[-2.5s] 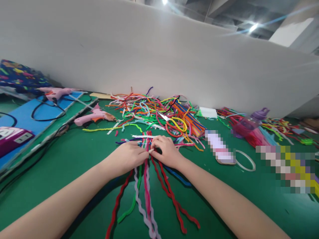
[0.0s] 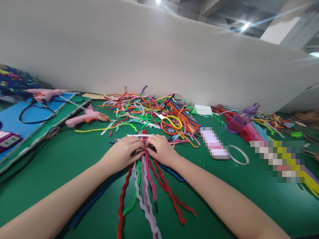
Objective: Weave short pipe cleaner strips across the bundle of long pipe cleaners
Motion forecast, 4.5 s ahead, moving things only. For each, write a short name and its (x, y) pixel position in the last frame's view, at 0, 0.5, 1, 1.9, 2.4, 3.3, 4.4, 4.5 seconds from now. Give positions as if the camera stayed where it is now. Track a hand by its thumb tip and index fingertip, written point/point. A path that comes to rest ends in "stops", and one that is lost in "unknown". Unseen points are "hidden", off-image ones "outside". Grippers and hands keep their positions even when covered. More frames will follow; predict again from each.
left hand: (144, 151)/(144, 151) (143, 149)/(144, 150) (143, 149)/(143, 150) (144, 148)/(146, 147) (143, 148)/(146, 147) (144, 147)/(141, 149) (141, 148)/(145, 143) (141, 147)/(145, 144)

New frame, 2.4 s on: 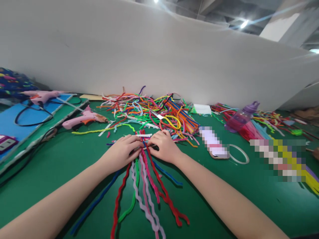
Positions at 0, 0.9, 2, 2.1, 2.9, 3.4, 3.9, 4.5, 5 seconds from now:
left hand: (141, 149)/(144, 148) (141, 149)/(138, 150) (138, 149)/(143, 144) (138, 149)/(143, 145) (139, 148)/(144, 147) (139, 148)/(143, 148) (139, 148)/(138, 147) stops
right hand: (149, 148)/(148, 147) (149, 147)/(151, 148) (149, 146)/(146, 149) (148, 147)/(145, 151) (150, 146)/(146, 150) (150, 145)/(146, 150) (147, 146)/(141, 146) (142, 152)/(138, 146) (142, 159)/(137, 146)

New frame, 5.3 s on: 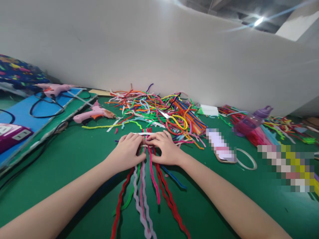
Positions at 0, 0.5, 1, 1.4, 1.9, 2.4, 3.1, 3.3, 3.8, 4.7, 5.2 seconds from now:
left hand: (144, 152)/(145, 147) (145, 147)/(143, 146) (144, 152)/(144, 146) (145, 154)/(145, 146) (142, 161)/(145, 148) (140, 160)/(146, 148) (135, 164)/(146, 146) (145, 158)/(145, 147) (150, 160)/(146, 147) (147, 153)/(144, 147) (143, 147)/(142, 148)
right hand: (150, 157)/(145, 144) (143, 161)/(145, 144) (146, 156)/(145, 144) (146, 150)/(146, 144) (146, 152)/(146, 143) (146, 153)/(146, 144) (150, 167)/(146, 143) (150, 167)/(145, 143) (146, 179)/(143, 142) (153, 146)/(148, 141) (150, 149)/(145, 145)

